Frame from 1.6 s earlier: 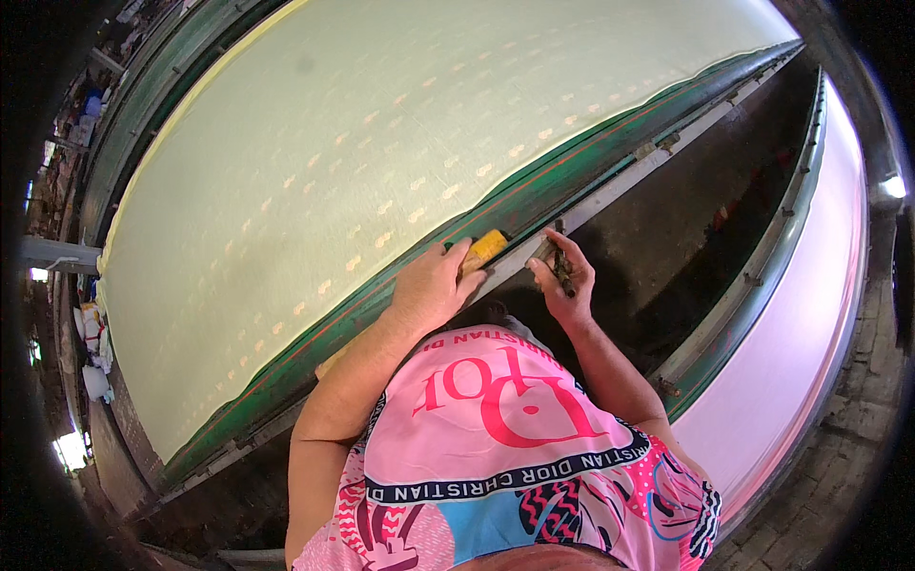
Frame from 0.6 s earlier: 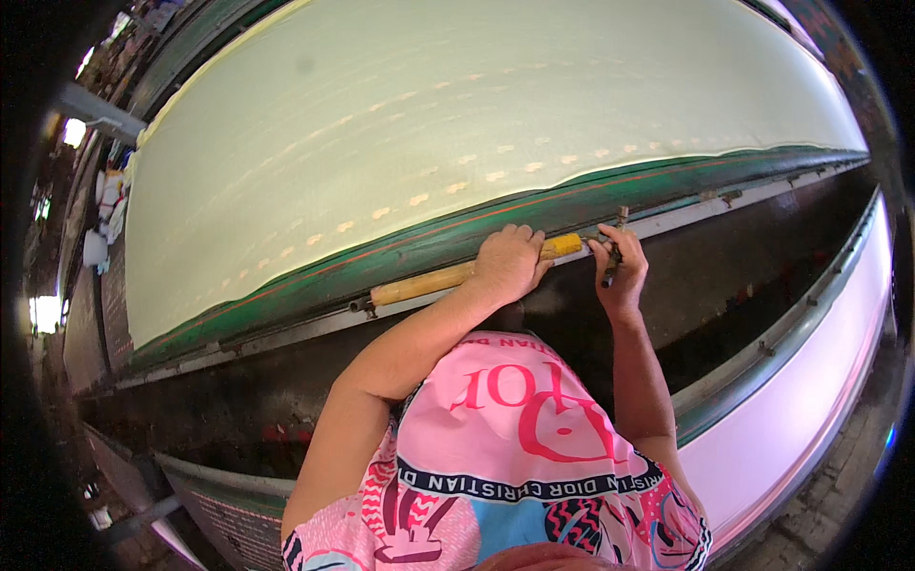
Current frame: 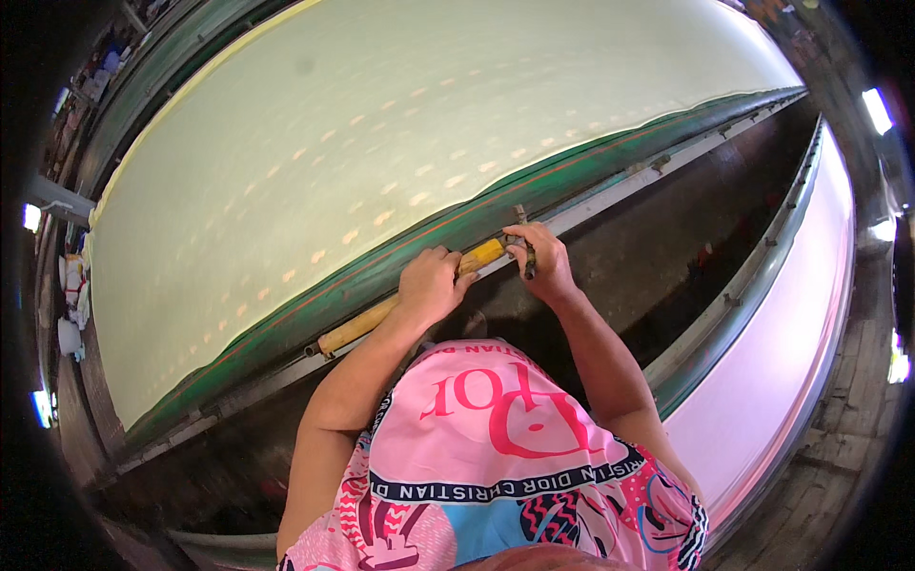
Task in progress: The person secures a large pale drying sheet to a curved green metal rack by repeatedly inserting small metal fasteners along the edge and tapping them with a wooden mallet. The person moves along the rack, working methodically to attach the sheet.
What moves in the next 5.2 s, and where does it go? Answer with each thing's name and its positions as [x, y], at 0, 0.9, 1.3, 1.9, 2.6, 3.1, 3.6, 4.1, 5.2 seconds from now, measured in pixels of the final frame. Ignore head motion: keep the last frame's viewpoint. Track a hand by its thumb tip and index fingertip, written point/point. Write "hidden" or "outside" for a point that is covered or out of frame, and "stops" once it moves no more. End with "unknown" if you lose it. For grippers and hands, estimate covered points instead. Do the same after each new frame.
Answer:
metal T-handle socket wrench: [528, 244] [528, 269] [522, 271] [519, 272] [515, 263] [527, 273] [512, 269] [565, 263] [573, 274]
left hand: [472, 278]/[457, 265] [500, 246]/[507, 230] [497, 245]/[506, 231] [499, 249]/[504, 236] [497, 244]/[509, 226] [497, 251]/[505, 235] [484, 251]/[494, 236] [457, 273]/[450, 261] [442, 286]/[432, 272]
right hand: [513, 248]/[510, 230] [527, 277]/[528, 260] [524, 274]/[523, 260] [525, 264]/[515, 270] [517, 267]/[520, 256] [515, 270]/[520, 263] [502, 264]/[503, 269] [547, 266]/[551, 252] [548, 265]/[550, 252]

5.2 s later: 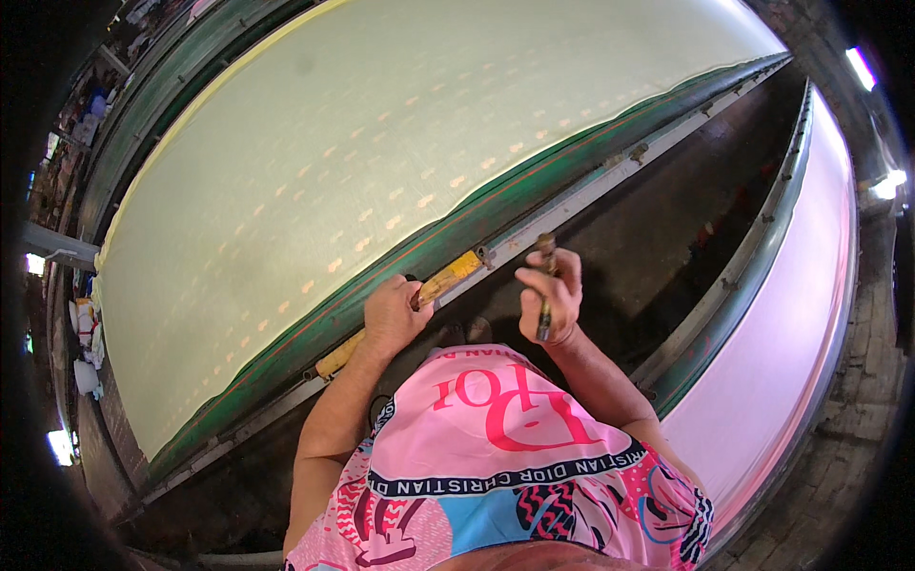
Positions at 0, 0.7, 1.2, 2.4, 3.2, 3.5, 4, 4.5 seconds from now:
yellow wooden stick: [400, 313] [401, 316] [399, 309] [593, 172] [588, 172] [606, 162] [595, 174] [535, 215]
metal T-handle socket wrench: [546, 288] [530, 268] [551, 276] [631, 199] [623, 200] [653, 194] [643, 176] [635, 174]
left hand: [430, 307]/[419, 295] [431, 307]/[421, 290] [425, 304]/[414, 290] [619, 179]/[612, 167] [613, 173]/[607, 162] [633, 166]/[623, 152] [631, 169]/[614, 149] [571, 206]/[558, 190]
right hand: [521, 281]/[520, 270] [512, 267]/[510, 284] [533, 273]/[525, 273] [622, 204]/[616, 200] [616, 212]/[610, 203] [639, 192]/[641, 177] [626, 177]/[630, 159] [623, 174]/[624, 160]

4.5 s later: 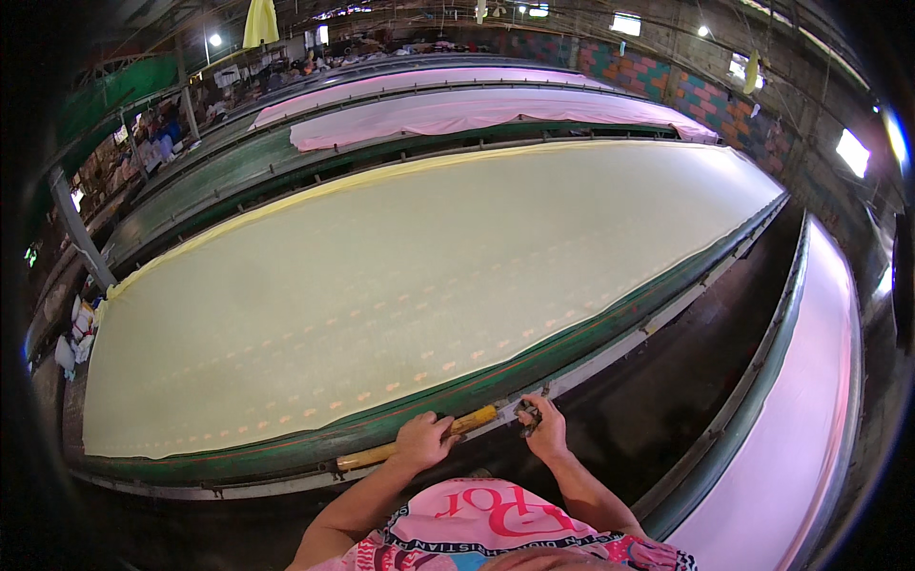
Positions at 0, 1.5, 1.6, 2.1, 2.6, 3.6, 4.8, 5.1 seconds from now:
metal T-handle socket wrench: [535, 413] [521, 409] [520, 410] [518, 415] [514, 418] [515, 416] [504, 413] [522, 415]
small metal rail stop: [523, 411] [501, 407] stops
left hand: [458, 439]/[449, 421] [445, 448]/[434, 430] [445, 448]/[434, 431] [444, 452]/[434, 432] [442, 454]/[431, 434] [442, 452]/[432, 433] [450, 447]/[441, 416] [491, 426]/[500, 384]
right hand: [520, 412]/[524, 398] [508, 412]/[506, 397] [509, 413]/[506, 398] [508, 415]/[505, 401] [505, 419]/[502, 406] [507, 416]/[503, 402] [500, 418]/[498, 405] [509, 417]/[512, 393]

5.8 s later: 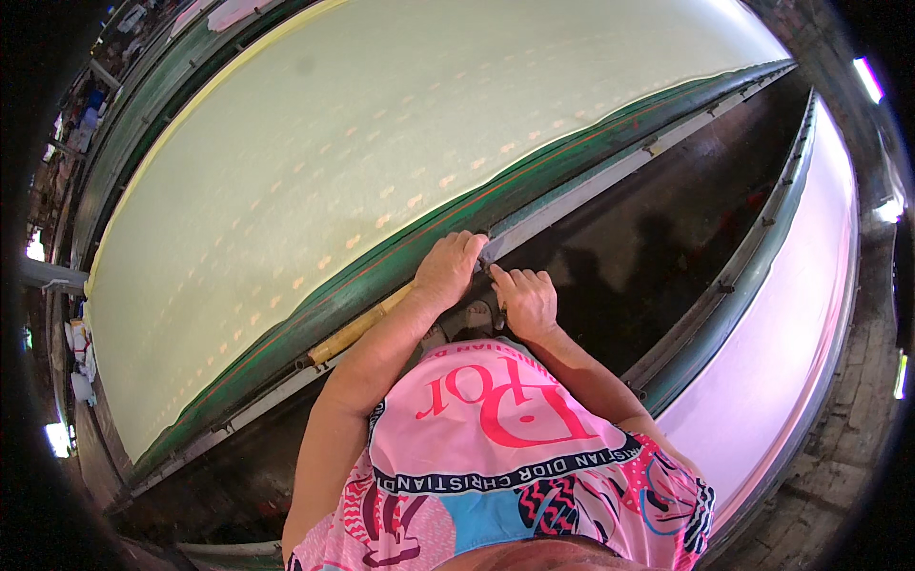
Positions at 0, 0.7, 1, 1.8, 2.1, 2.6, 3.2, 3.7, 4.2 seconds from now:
metal T-handle socket wrench: [497, 283] [507, 295] [499, 286] [496, 290] [500, 288] [521, 293] [507, 278] [503, 268] [513, 264]
left hand: [471, 258]/[483, 239] [470, 261]/[479, 234] [470, 258]/[480, 233] [478, 260]/[476, 244] [480, 257]/[478, 240] [452, 279]/[444, 256] [434, 295]/[424, 281] [422, 298]/[409, 290] [414, 301]/[407, 289]
right hand: [497, 286]/[498, 269] [500, 294]/[503, 280] [497, 290]/[501, 274] [489, 291]/[495, 277] [488, 286]/[492, 278] [509, 302]/[514, 279] [492, 282]/[497, 289] [488, 278]/[495, 281] [501, 256]/[497, 278]

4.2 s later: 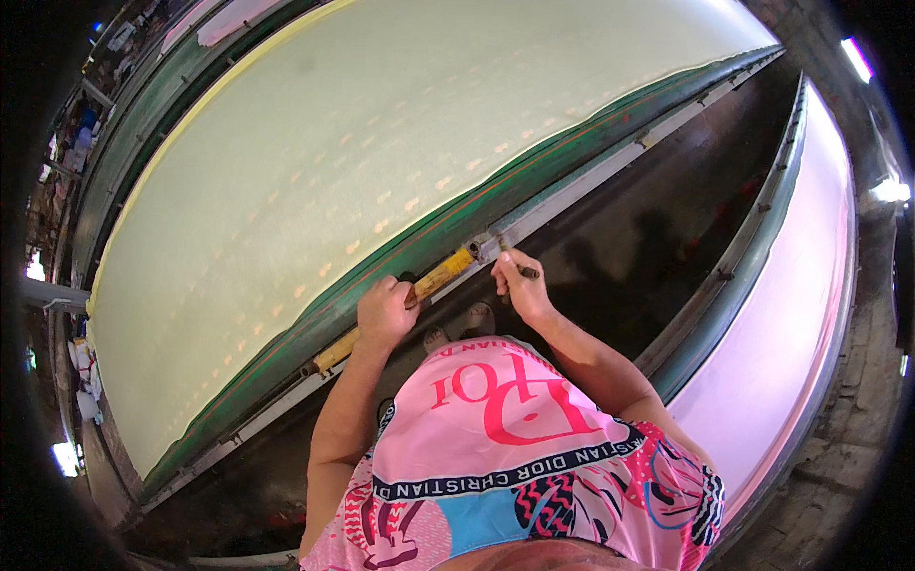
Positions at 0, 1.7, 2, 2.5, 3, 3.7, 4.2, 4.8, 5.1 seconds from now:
yellow wooden stick: [395, 310] [402, 247] [541, 180] [610, 152] [608, 152] [558, 186] [549, 203] [539, 215] [539, 213]
metal T-handle socket wrench: [510, 261] [643, 196] [648, 181] [643, 180] [640, 185] [644, 156] [653, 151] [655, 152] [632, 163]
small metal rail stop: [640, 143] [640, 143] [640, 143] hidden hidden [639, 148] [641, 143] [642, 142] [616, 158]
left hand: [415, 304]/[407, 293] [423, 242]/[408, 215] [555, 181]/[547, 159] [624, 155]/[618, 142] [622, 155]/[614, 145] [569, 192]/[558, 167] [560, 214]/[555, 186] [549, 225]/[543, 199] [548, 224]/[543, 198]
right hand: [498, 255]/[495, 276] [635, 193]/[627, 185] [644, 183]/[638, 179] [643, 175]/[642, 171] [642, 198]/[634, 185] [628, 159]/[632, 146] [639, 145]/[642, 136] [638, 145]/[640, 136] [614, 168]/[617, 155]

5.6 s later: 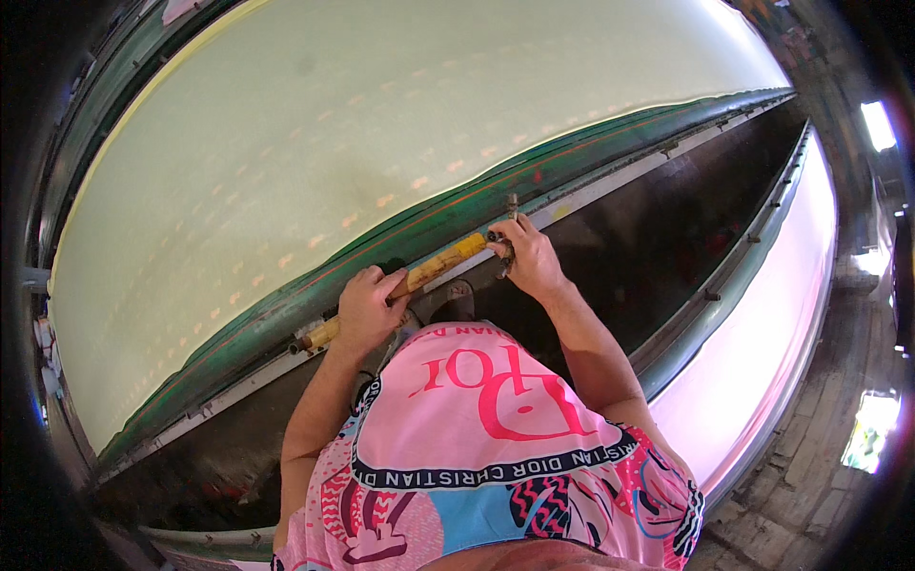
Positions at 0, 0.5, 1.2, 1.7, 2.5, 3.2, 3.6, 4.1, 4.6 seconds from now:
metal T-handle socket wrench: [510, 238] [510, 231] [542, 267] [541, 270] [508, 263] [502, 258] [510, 257] [502, 271] [507, 276]
left hand: [405, 299]/[402, 273] [446, 269]/[452, 220] [475, 249]/[479, 202] [474, 250]/[480, 198] [471, 249]/[477, 196] [471, 253]/[494, 212] [469, 251]/[496, 218] [471, 251]/[497, 217] [479, 249]/[488, 228]
right hand: [495, 244]/[497, 227] [492, 240]/[494, 223] [528, 260]/[527, 243] [517, 266]/[522, 268] [493, 264]/[492, 275] [501, 255]/[502, 239] [504, 262]/[506, 245] [503, 283]/[504, 265] [499, 275]/[501, 264]

